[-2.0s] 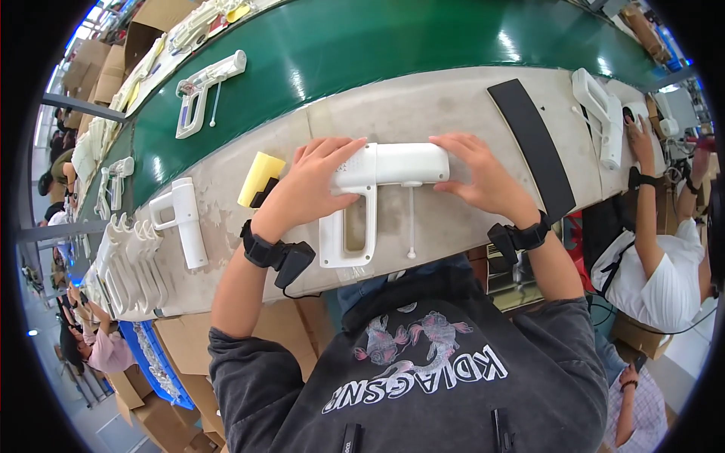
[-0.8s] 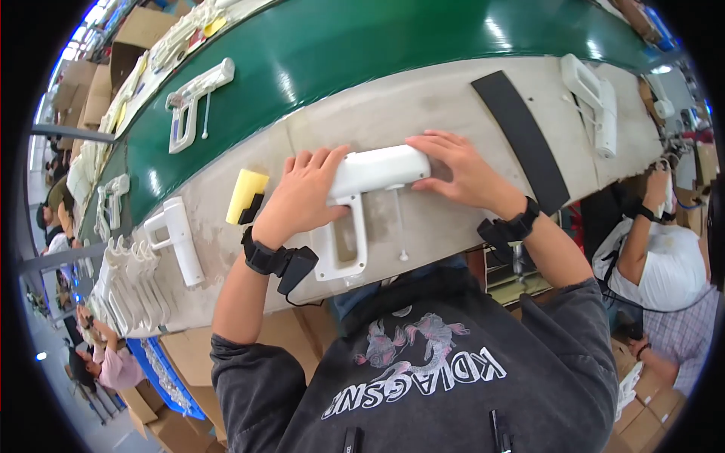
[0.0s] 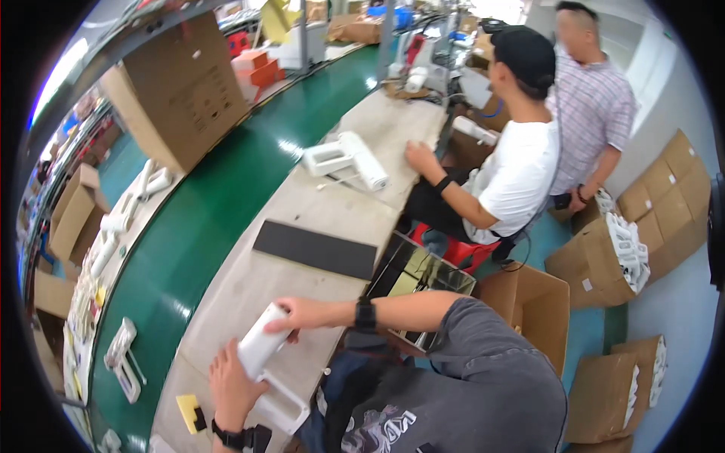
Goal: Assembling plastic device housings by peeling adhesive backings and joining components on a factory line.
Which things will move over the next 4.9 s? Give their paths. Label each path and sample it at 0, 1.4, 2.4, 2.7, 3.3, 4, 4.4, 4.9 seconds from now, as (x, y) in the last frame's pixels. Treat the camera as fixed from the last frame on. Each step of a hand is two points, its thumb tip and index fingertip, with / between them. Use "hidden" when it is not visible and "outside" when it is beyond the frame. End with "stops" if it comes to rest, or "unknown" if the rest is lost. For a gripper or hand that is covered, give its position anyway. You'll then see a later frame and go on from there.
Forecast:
assembled white toy gun housing: (258, 353) (342, 151) (319, 172) stops
white gun housing with motor and battery: (121, 353) (121, 353) (148, 350) (222, 376) (223, 385) stops
folded yellow backing paper: (189, 412) (189, 412) (189, 412) (189, 412) (189, 422) (230, 438) (231, 432) (228, 422)
small black foam pad: (198, 413) (198, 413) (198, 413) (198, 413) (198, 418) (223, 356) (219, 367) (218, 369)
small black foam pad: (202, 424) (202, 424) (202, 424) (202, 424) (206, 429) (246, 448) (249, 440) (248, 430)
small black foam pad: (203, 424) (203, 424) (203, 424) (203, 424) (200, 431) (236, 448) (239, 441) (238, 431)
left hand: (262, 384)/(233, 339) (166, 389)/(150, 381) (176, 385)/(145, 390) (266, 399)/(235, 412) (202, 426)/(199, 428) (233, 445)/(232, 439) (238, 440)/(238, 434) (241, 431)/(241, 426)
right hand: (268, 329)/(268, 321) (373, 156)/(375, 165) (297, 330)/(294, 329) (298, 330)/(294, 329) (264, 375)/(254, 375) (231, 358)/(217, 352) (226, 365)/(212, 359) (262, 433)/(239, 422)

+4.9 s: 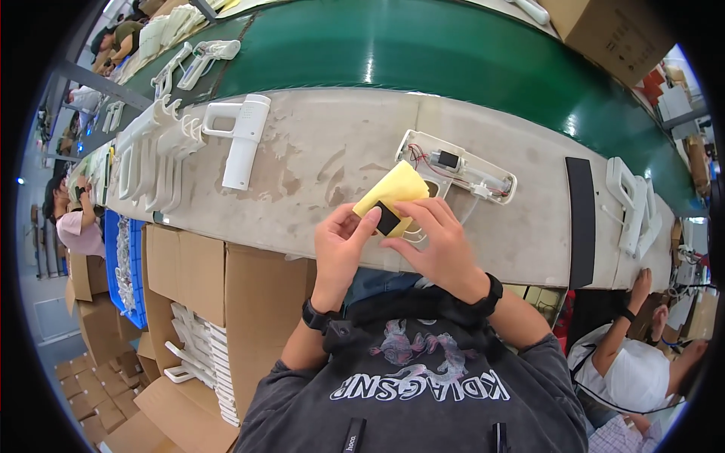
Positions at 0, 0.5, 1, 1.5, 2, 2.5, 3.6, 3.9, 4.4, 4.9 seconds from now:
white gun housing with motor and battery: (444, 172) (444, 172) (444, 172) (444, 172) (444, 172) (444, 172) (442, 176) (438, 174) (466, 194) (654, 215)
white housing cover shell: (244, 133) (244, 133) (244, 133) (246, 129) (463, 146) (455, 214) (445, 171) (440, 169) (469, 189) (655, 214)
folded yellow backing paper: (392, 197) (337, 189) (327, 177) (327, 168) stops
small black foam pad: (389, 223) (430, 192) (397, 199) (399, 201) hidden hidden hidden hidden hidden hidden
small black foam pad: (379, 211) (321, 205) (312, 186) (305, 181) stops
left hand: (377, 212)/(379, 207) (321, 206)/(322, 200) (310, 190)/(299, 182) (253, 162)/(221, 153) (417, 250)/(399, 191) (430, 229)/(488, 179) (423, 182)/(456, 141) (422, 186)/(451, 142) (451, 211)/(482, 165) (459, 207)/(472, 183)
right hand: (390, 240)/(398, 210) (429, 211)/(431, 187) (397, 214)/(400, 188) (442, 219)/(441, 207) (435, 191)/(448, 150) (483, 235)/(458, 200) (502, 209)/(510, 169) (501, 208)/(509, 170) (528, 207)/(519, 198) (656, 248)/(647, 240)

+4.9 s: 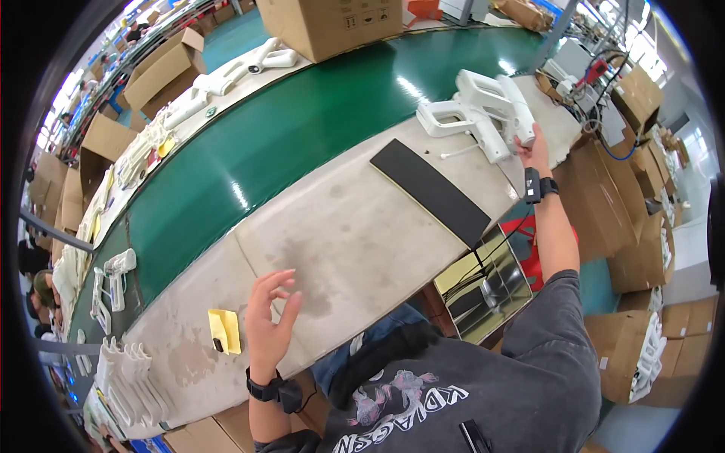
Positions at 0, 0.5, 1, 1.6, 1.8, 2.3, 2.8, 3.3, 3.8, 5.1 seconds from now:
white gun housing with motor and battery: (506, 100) (480, 104) stops
white housing cover shell: (506, 97) (480, 104) stops
stack of white housing shells: hidden hidden hidden outside outside outside outside outside outside (171, 380)
left hand: (295, 298)/(288, 275) (220, 381)/(214, 370) outside outside outside outside outside outside outside outside
right hand: (531, 121)/(519, 124) (531, 127)/(527, 141) (421, 124)/(418, 125) (341, 257)/(340, 255) (339, 263)/(343, 255) (341, 264)/(345, 254) (339, 262)/(342, 251) (335, 266)/(341, 255) (341, 261)/(340, 257) (333, 278)/(335, 268)

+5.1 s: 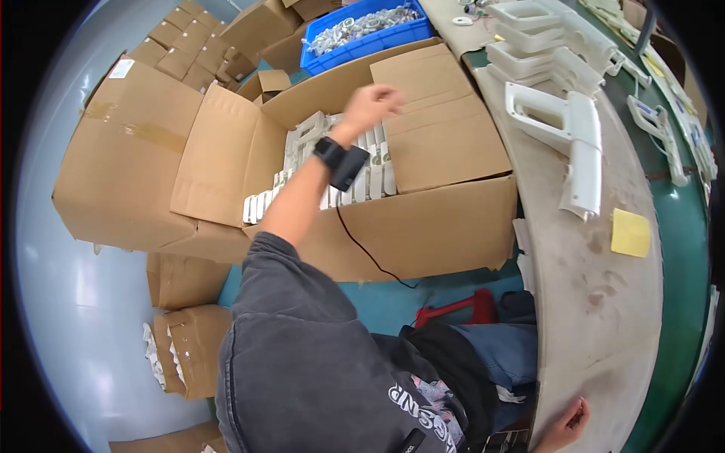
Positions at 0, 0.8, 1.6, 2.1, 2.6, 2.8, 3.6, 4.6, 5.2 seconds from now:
folded yellow backing paper: (630, 233) (630, 233) (630, 233) (630, 233) (630, 233) (630, 233) (630, 233) (569, 321) (558, 285)
pair of white housing shells: (304, 142) (307, 137) (315, 135) (308, 135) (311, 135) (298, 118) (681, 305) (677, 273) (638, 212)
left hand: (397, 100)/(399, 98) (311, 162)/(295, 159) (291, 154)/(291, 141) (295, 160)/(282, 146) (293, 152)/(283, 144) (272, 137)/(262, 132) (604, 326)/(606, 301) (568, 315)/(581, 299) (555, 272)/(567, 268)
right hand: (577, 400)/(579, 400) (584, 397)/(585, 402) (575, 398)/(575, 398) (577, 398)/(578, 397) (579, 401)/(581, 399) (580, 397)/(580, 395) (634, 297)/(623, 270) (657, 296)/(676, 284) (630, 236)/(656, 221)

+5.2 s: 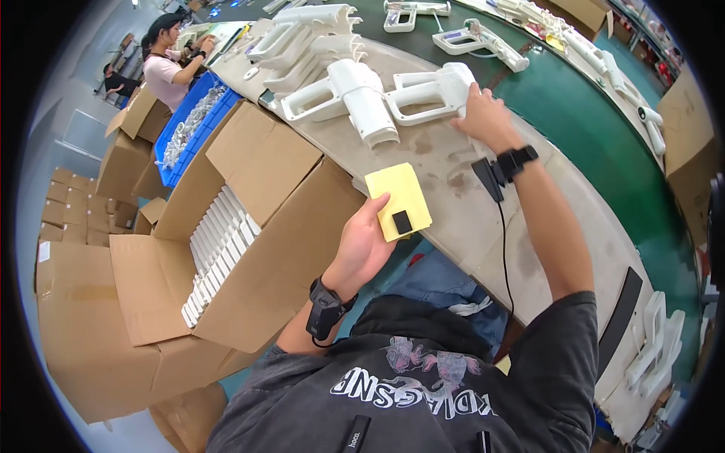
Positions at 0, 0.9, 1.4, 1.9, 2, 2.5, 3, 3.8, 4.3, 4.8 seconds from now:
folded yellow backing paper: (399, 200) (412, 233) (420, 305) (474, 333) (485, 335) outside hidden hidden hidden hidden
small black foam pad: (401, 222) (530, 215) (548, 281) hidden hidden hidden (518, 442) (616, 288) (577, 221) (575, 229)
pair of white housing shells: (447, 96) (459, 112) stops
white gun housing with motor and battery: (480, 40) (480, 40) (480, 40) (480, 40) (480, 40) (480, 40) (480, 40) (480, 40) (497, 58) (501, 61)
left hand: (385, 194)/(405, 184) (407, 230)/(415, 222) (412, 301)/(428, 293) (466, 330)/(471, 325) (481, 333)/(486, 326) (486, 340)/(494, 336) (480, 350)/(494, 351) (567, 223)/(567, 213) (486, 77)/(464, 40) (491, 72)/(475, 37)
right hand: (459, 118)/(475, 88) (530, 222)/(526, 208) (543, 293)/(545, 276) (481, 368)/(484, 353) (487, 364)/(494, 352) outside (515, 445)/(516, 439) (608, 293)/(616, 275) (576, 220)/(569, 212) (575, 229)/(569, 219)

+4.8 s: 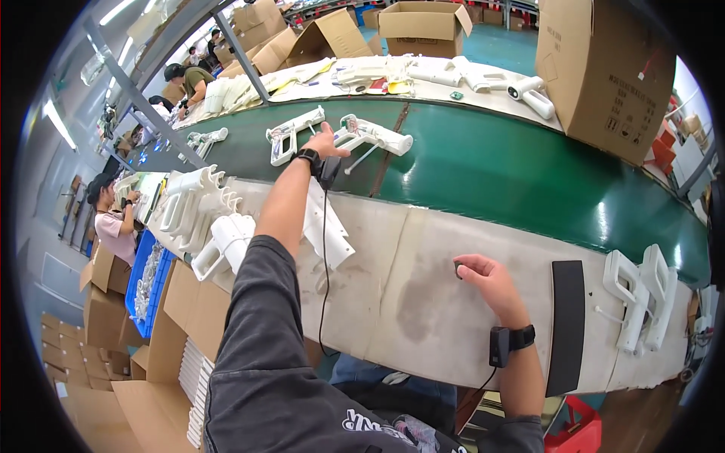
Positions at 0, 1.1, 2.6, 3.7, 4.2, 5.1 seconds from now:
small black foam pad: (459, 271) (465, 271) (443, 272) stops
white gun housing with motor and battery: (365, 135) (432, 284) stops
long black foam pad strip: (566, 326) (566, 326) (477, 332) (400, 395) (402, 400) (414, 392)
small black foam pad: hidden hidden hidden (437, 357) (410, 316) (407, 313)
left hand: (350, 156)/(329, 129) (421, 327)/(395, 299) (434, 370)/(445, 341) (379, 402)/(401, 387) (382, 409)/(401, 396) (396, 402)/(421, 374)
right hand: (462, 269)/(455, 262) (463, 275)/(467, 257) (466, 388)/(521, 342) (437, 361)/(431, 345) (429, 320)/(402, 312) (412, 328)/(404, 291)

